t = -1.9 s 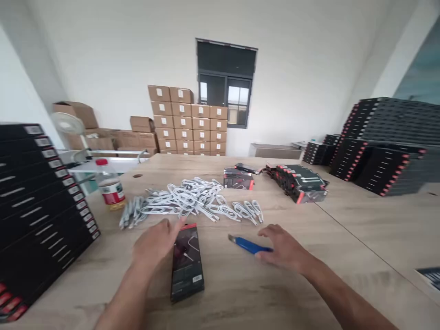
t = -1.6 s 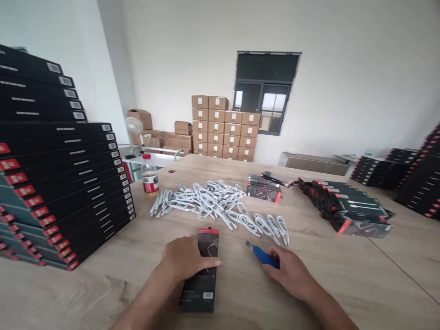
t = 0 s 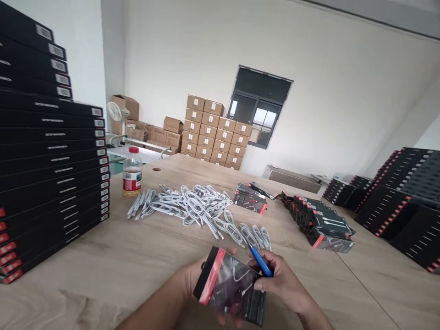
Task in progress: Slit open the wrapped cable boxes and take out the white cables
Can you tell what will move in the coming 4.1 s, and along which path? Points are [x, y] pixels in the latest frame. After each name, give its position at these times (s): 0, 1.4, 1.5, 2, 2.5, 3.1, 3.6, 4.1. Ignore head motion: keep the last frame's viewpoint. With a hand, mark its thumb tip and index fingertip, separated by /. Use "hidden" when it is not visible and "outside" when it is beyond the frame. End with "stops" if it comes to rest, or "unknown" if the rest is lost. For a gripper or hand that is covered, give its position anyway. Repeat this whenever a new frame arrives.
black and red cable box: [232, 286] [246, 293] [244, 289] [237, 282] [250, 241] [243, 257] [253, 301] [257, 285]
blue utility knife: [261, 261] [286, 232] [290, 235] [306, 253] [332, 284] stops
clear plastic wrap: hidden hidden hidden hidden hidden [260, 248] [291, 261] [284, 278]
left hand: [240, 255]/[255, 277] [252, 260]/[255, 282] [249, 255]/[254, 280] [239, 250]/[254, 271] [244, 242]/[252, 239] [251, 260]/[250, 251] [254, 328]/[261, 312] [255, 310]/[265, 287]
right hand: [255, 286]/[248, 258] [276, 238]/[279, 230] [281, 239]/[284, 231] [288, 247]/[285, 239] [266, 244]/[264, 247] [258, 253]/[265, 273] [295, 242]/[295, 247] [272, 247]/[279, 261]

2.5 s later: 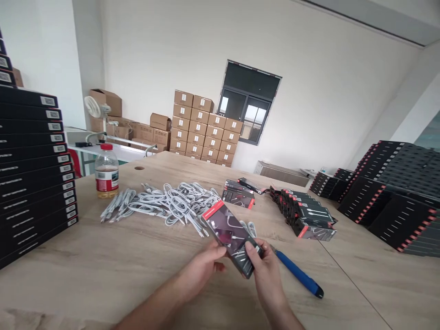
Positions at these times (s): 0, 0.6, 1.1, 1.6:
black and red cable box: [232, 238] [224, 256] [231, 302] [237, 284]
clear plastic wrap: hidden [242, 246] [275, 255] [265, 274]
left hand: [225, 240]/[235, 237] [232, 259]/[233, 249] [230, 329]/[240, 311] [230, 312]/[244, 285]
right hand: [249, 241]/[248, 243] [240, 250]/[248, 270] [279, 236]/[279, 242] [255, 244]/[262, 257]

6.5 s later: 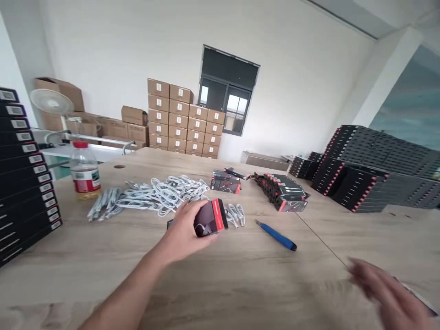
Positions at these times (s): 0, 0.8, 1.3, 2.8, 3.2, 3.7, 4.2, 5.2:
black and red cable box: [203, 220] [193, 228] [195, 230] [187, 234] [186, 234] [185, 233] [172, 236] [166, 246]
coiled white cable: hidden hidden hidden hidden hidden hidden [225, 219] [250, 206]
black inner tray: hidden hidden hidden hidden hidden hidden [226, 220] [223, 229]
left hand: [213, 232]/[213, 204] [209, 240]/[222, 217] [209, 242]/[224, 219] [207, 236]/[218, 217] [210, 233]/[219, 214] [209, 231]/[217, 215] [201, 232]/[209, 210] [200, 245]/[206, 222]

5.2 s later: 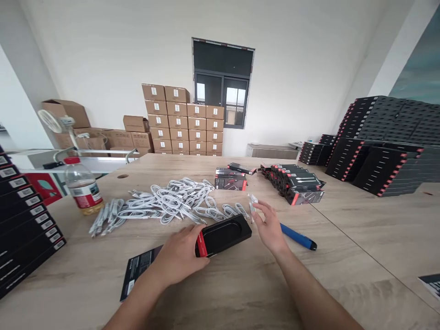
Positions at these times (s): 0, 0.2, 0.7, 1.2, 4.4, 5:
black and red cable box: [165, 260] [164, 258] [194, 229] [217, 239] hidden hidden
coiled white cable: [254, 205] [244, 205] stops
left hand: [202, 255]/[207, 228] [202, 249]/[206, 220] [209, 230]/[194, 200] [200, 225]/[206, 216] [107, 185]/[117, 163] [215, 249]/[219, 236]
right hand: [251, 210]/[251, 206] [244, 213]/[237, 213] [222, 242]/[223, 213] [229, 238]/[229, 216] [208, 263]/[200, 271] [240, 190]/[237, 187]

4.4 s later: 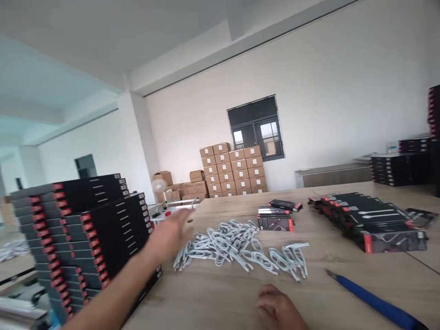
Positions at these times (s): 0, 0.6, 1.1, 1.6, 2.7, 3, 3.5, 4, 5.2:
blue utility knife: [375, 301] [375, 301] [375, 301] [375, 301] [276, 257] [270, 281] [267, 283] [265, 280] [276, 254]
black and red cable box: [286, 205] [286, 205] [282, 207] [266, 274] [233, 256] [235, 255] [237, 257] [240, 258] hidden
left hand: [191, 227]/[194, 213] [271, 296]/[273, 281] unknown
right hand: [262, 307]/[256, 315] [287, 228]/[284, 223] [293, 208]/[291, 205] [269, 239]/[264, 232] [277, 267]/[279, 260] [277, 292]/[269, 274] [276, 293]/[266, 276] [275, 288]/[266, 272] [279, 264]/[286, 258]

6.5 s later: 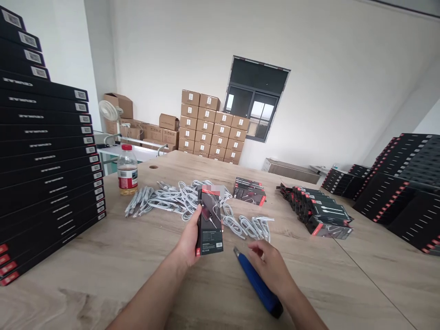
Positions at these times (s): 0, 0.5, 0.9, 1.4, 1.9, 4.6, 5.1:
black and red cable box: [210, 221] [208, 222] [209, 222] [210, 223] [210, 224] [235, 235] [228, 238]
left hand: [202, 206]/[218, 214] [199, 207]/[217, 214] [200, 207]/[218, 215] [202, 207]/[219, 216] [203, 208]/[220, 217] [237, 228]/[246, 231] [233, 227]/[236, 227]
right hand: [251, 251]/[246, 249] [238, 251]/[231, 247] [243, 242]/[239, 245] [242, 253]/[239, 255] [246, 238]/[245, 245] outside [247, 230]/[249, 217]

